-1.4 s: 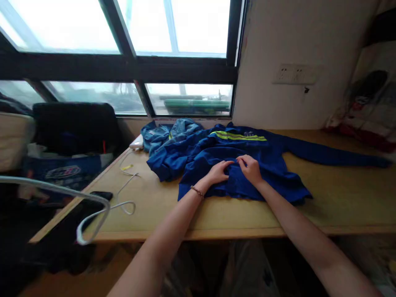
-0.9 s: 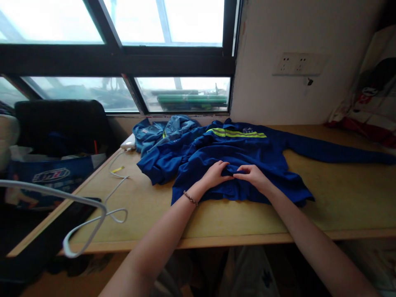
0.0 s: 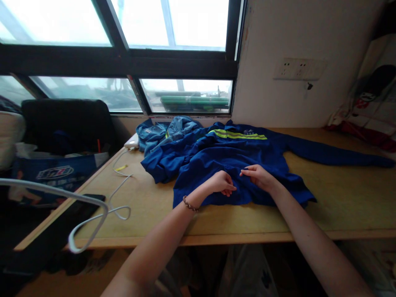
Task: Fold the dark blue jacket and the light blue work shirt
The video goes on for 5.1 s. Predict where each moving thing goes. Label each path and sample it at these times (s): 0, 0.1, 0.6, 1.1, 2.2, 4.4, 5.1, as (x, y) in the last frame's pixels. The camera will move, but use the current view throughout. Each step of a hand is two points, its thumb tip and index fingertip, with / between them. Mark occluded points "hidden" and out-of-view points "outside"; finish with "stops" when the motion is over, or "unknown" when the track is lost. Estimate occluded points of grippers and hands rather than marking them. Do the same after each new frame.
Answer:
dark blue jacket: (240, 157) (240, 156) (239, 156) (240, 156) (240, 157) (259, 197) (250, 193)
left hand: (239, 190)/(234, 190) (239, 180)/(235, 181) (235, 175)/(232, 174) (237, 176)/(234, 175) (235, 182)/(234, 172) (199, 210)/(202, 201) (216, 166)/(204, 158)
right hand: (242, 172)/(240, 175) (241, 173)/(238, 176) (240, 169)/(237, 171) (238, 176)/(236, 175) (236, 175)/(242, 183) (343, 238)/(327, 214) (275, 174)/(279, 170)

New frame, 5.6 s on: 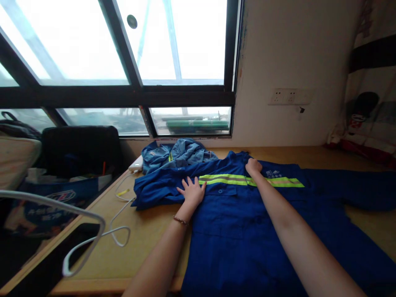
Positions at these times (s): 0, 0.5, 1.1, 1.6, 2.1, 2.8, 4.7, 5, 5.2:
dark blue jacket: (251, 216) (250, 212) (253, 215) (259, 217) (258, 218) (253, 219) (259, 215) stops
left hand: (206, 182)/(198, 178) (206, 181)/(196, 176) (198, 179)/(192, 175) (190, 178)/(183, 171) (217, 189)/(214, 180) (216, 183)/(220, 182) (204, 179)/(203, 181) (210, 187)/(201, 175) (211, 191)/(199, 172)
right hand: (247, 163)/(248, 163) (237, 156)/(238, 157) (285, 162)/(286, 163) unknown

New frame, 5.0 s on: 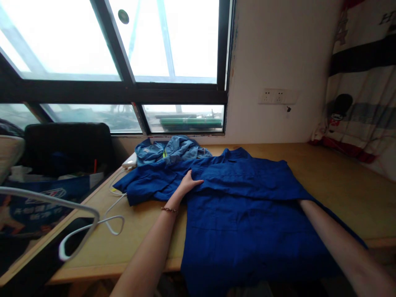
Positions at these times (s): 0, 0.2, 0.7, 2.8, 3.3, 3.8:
left hand: (203, 181)/(195, 170) (204, 184)/(193, 167) (165, 180)/(160, 179) (217, 189)/(216, 179) unknown

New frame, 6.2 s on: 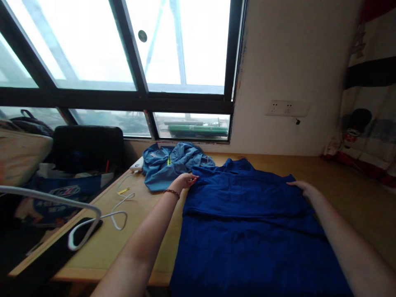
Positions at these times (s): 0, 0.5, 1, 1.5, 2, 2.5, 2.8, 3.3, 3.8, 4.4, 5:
dark blue jacket: (247, 223) (246, 202) (242, 215) (239, 218) (254, 235) (248, 212) (260, 220) (258, 219) (263, 225) (279, 223) (285, 234)
right hand: (286, 184)/(287, 186) (294, 134)/(295, 131) (309, 218)/(304, 209) (311, 235)/(293, 226) outside/(349, 273) (330, 226)/(306, 212) (368, 254)/(334, 228) (354, 274)/(324, 252) (339, 288)/(321, 264) (278, 274)/(275, 242) (262, 212)/(257, 211)

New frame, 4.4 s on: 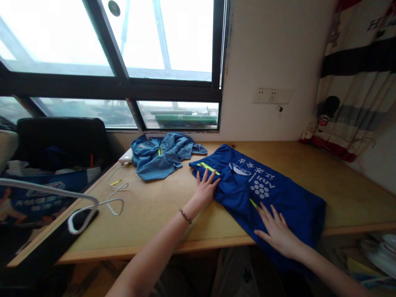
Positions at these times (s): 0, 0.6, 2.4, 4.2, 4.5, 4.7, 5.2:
dark blue jacket: (260, 194) (264, 202) (283, 177) stops
light blue work shirt: (161, 153) (161, 153) (161, 153) (161, 153) (155, 154) (157, 157) (163, 204)
left hand: (215, 188)/(222, 180) (233, 205)/(239, 193) (224, 197)/(222, 193) (170, 178)/(164, 170) (166, 179)/(167, 178) (167, 180)/(170, 181) (189, 268)/(190, 272)
right hand: (258, 231)/(257, 209) (247, 188)/(243, 188) unknown

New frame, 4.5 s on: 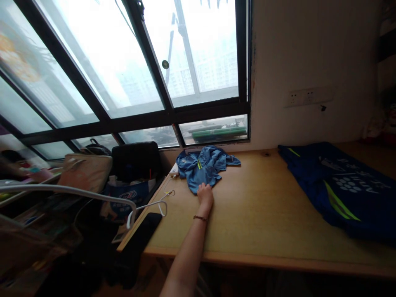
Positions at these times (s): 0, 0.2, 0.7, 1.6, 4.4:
light blue work shirt: (200, 167) (202, 169) (219, 211) (246, 228) (230, 217)
left hand: (210, 188)/(210, 188) (211, 190)/(214, 190) (249, 277)/(251, 282) (209, 222)/(216, 211) (232, 218)/(223, 205)

